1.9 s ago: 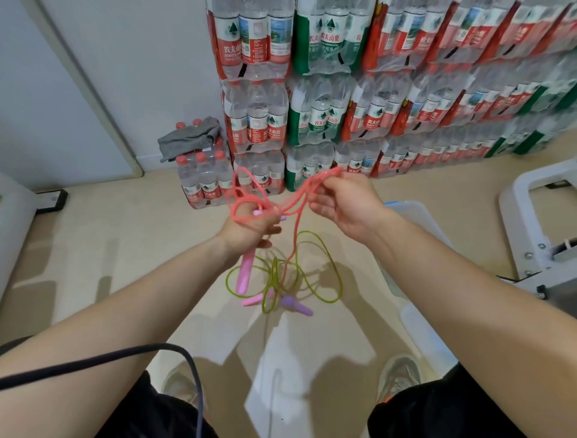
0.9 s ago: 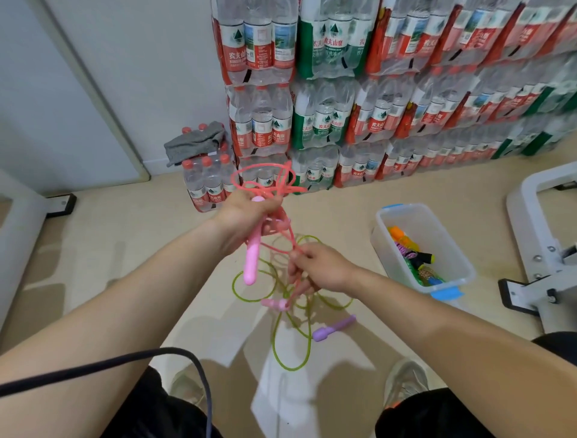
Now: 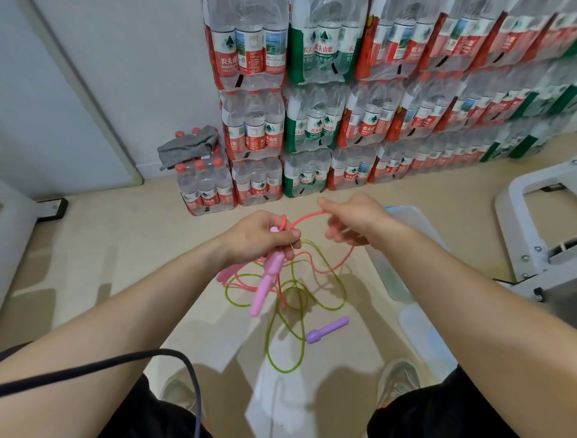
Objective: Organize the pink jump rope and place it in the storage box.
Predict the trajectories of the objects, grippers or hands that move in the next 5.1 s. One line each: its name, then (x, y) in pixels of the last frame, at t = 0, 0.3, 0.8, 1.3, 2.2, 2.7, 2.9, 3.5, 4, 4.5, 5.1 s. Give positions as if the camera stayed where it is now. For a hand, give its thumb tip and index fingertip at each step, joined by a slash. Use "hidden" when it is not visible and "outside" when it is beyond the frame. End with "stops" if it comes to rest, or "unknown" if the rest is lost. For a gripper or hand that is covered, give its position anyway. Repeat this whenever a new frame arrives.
pink jump rope: (273, 262) (273, 270) (276, 275) (281, 276) (279, 256) (274, 250) (262, 242) (253, 240) (249, 233) (254, 207) (259, 220)
left hand: (299, 233)/(295, 247) (303, 248)/(301, 260) (298, 243)/(306, 255) (303, 266)/(313, 269) (287, 226)/(296, 234) (274, 211)/(284, 208) (252, 201)/(258, 199) (242, 187)/(257, 192) (225, 177)/(240, 182) (262, 212)/(253, 197) (263, 202)/(243, 197)
right hand: (319, 200)/(330, 224) (282, 224)/(277, 239) (293, 232)/(294, 222) (291, 217)/(322, 235) (307, 203)/(317, 222) (283, 216)/(294, 243) (279, 233)/(271, 234) (277, 234)/(266, 246) (262, 237)/(244, 240) (257, 259)/(259, 217) (251, 286)/(252, 227)

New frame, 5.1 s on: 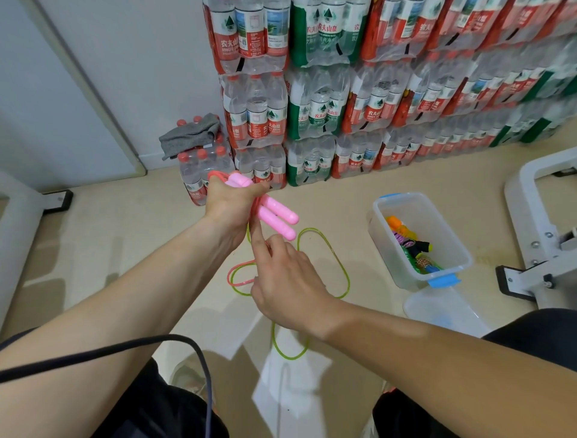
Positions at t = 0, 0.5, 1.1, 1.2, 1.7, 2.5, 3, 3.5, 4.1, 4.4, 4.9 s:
pink jump rope: (263, 206) (255, 209) (270, 236) (272, 235) (271, 244) (270, 248) (270, 252) (269, 250) (277, 255) (288, 259) (282, 250)
left hand: (267, 188)/(247, 183) (259, 185)/(258, 173) (286, 235)/(300, 188) (286, 234)/(301, 186) (296, 223)/(297, 202) (280, 220)/(279, 223) (285, 223)/(285, 224) (275, 215)/(275, 215) (286, 232)/(298, 221) (284, 246)/(292, 227) (277, 234)/(288, 215)
right hand: (257, 273)/(256, 213) (273, 243)/(276, 257) (307, 209)/(293, 205) (309, 207)/(296, 202) (294, 210)/(295, 213) (290, 209)/(291, 214) (294, 215)/(290, 201) (288, 216)/(276, 210) (293, 228)/(295, 233) (292, 229)/(305, 236) (297, 222)/(294, 217)

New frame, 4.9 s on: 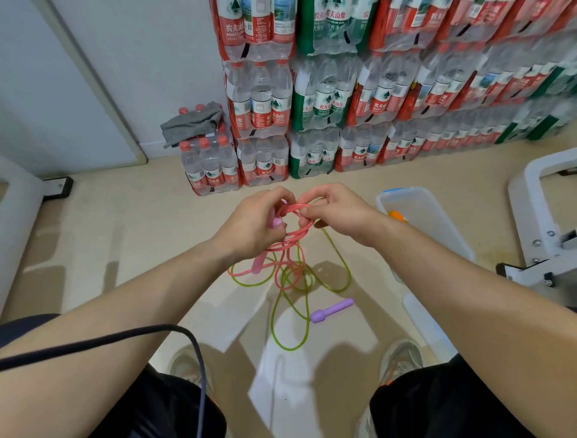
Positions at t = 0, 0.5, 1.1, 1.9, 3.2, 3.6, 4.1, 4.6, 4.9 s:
pink jump rope: (284, 241) (285, 239) (281, 231) (276, 226) (271, 219) (266, 227) (263, 239) (266, 244) (277, 243)
left hand: (279, 225)/(291, 206) (274, 226)/(287, 204) (270, 224)/(281, 204) (261, 226)/(271, 207) (244, 213)/(255, 197) (235, 222)/(246, 209) (266, 220)/(270, 205) (271, 222)/(276, 208) (271, 227)/(280, 212)
right hand: (300, 213)/(297, 208) (298, 211)/(300, 193) (313, 200)/(313, 208) (340, 197)/(338, 196) (351, 190)/(343, 198) (356, 228)/(357, 195) (341, 213)/(334, 186) (295, 238)/(290, 227) (306, 227)/(300, 230)

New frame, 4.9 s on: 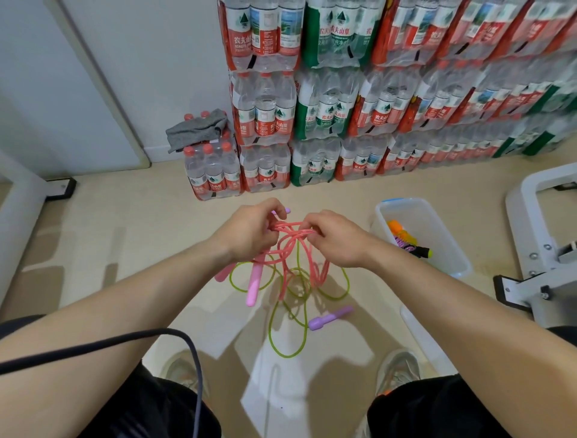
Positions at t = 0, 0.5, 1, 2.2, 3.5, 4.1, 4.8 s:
pink jump rope: (278, 248) (279, 232) (279, 233) (271, 232) (288, 244) (297, 236) (305, 236)
left hand: (272, 232)/(282, 218) (247, 225)/(260, 216) (242, 222)/(252, 213) (244, 215)/(250, 211) (278, 195)/(286, 187) (287, 195)/(300, 190) (296, 210)/(288, 206)
right hand: (307, 233)/(301, 236) (336, 186)/(348, 208) (381, 216)/(382, 222) (313, 206)/(332, 232) (273, 261)/(274, 252) (281, 233)/(292, 247) (301, 221)/(310, 240)

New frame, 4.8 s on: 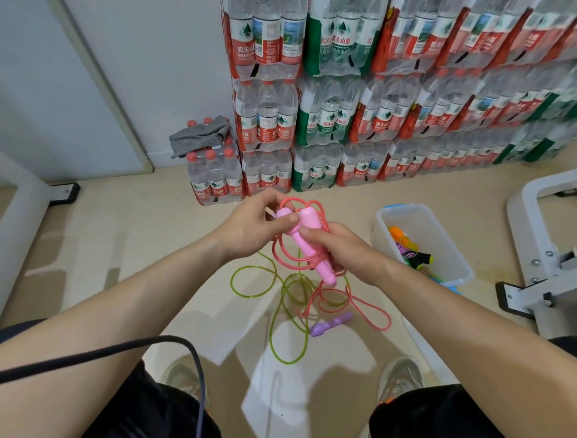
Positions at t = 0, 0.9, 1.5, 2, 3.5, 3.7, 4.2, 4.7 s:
pink jump rope: (307, 242) (297, 249) (293, 260) (309, 251) (302, 273) (306, 271) (304, 286) (305, 292)
left hand: (298, 216)/(290, 213) (301, 219)/(293, 226) (296, 227)/(289, 239) (296, 221)/(289, 236) (305, 251)/(286, 252) (307, 252)/(287, 250) (308, 267)/(287, 265) (311, 275)/(289, 274)
right hand: (303, 227)/(312, 246) (297, 222)/(284, 227) (300, 219)/(316, 250) (334, 193)/(352, 211) (308, 250)/(325, 263) (317, 231)/(330, 253) (329, 268)/(314, 264) (312, 274)/(330, 282)

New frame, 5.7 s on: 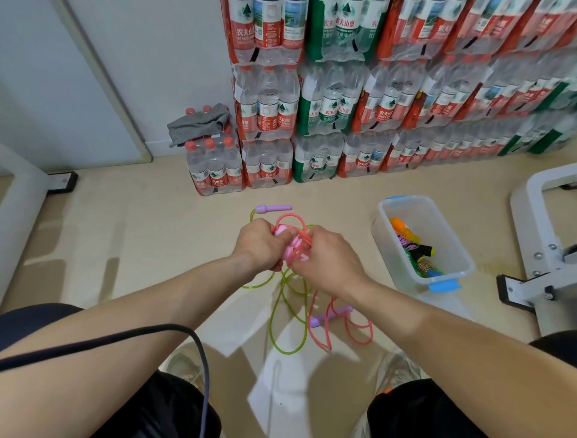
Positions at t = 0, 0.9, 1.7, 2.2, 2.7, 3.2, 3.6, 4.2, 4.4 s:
pink jump rope: (295, 249) (298, 261) (303, 263) (306, 259) (309, 266) (305, 276) (309, 223) (280, 200) (285, 207)
left hand: (293, 227)/(282, 244) (290, 230)/(278, 243) (300, 242)/(288, 244) (299, 230)/(293, 243) (313, 250)/(309, 242) (303, 266)/(303, 257) (297, 208)/(305, 200) (274, 187)/(272, 187) (287, 195)/(269, 189)
right hand: (291, 257)/(306, 245) (289, 252)/(294, 247) (320, 236)/(318, 247) (303, 271)/(328, 269) (302, 274)/(323, 273) (308, 236)/(322, 250) (319, 214)/(316, 216) (284, 243)/(283, 235) (287, 227)/(293, 235)

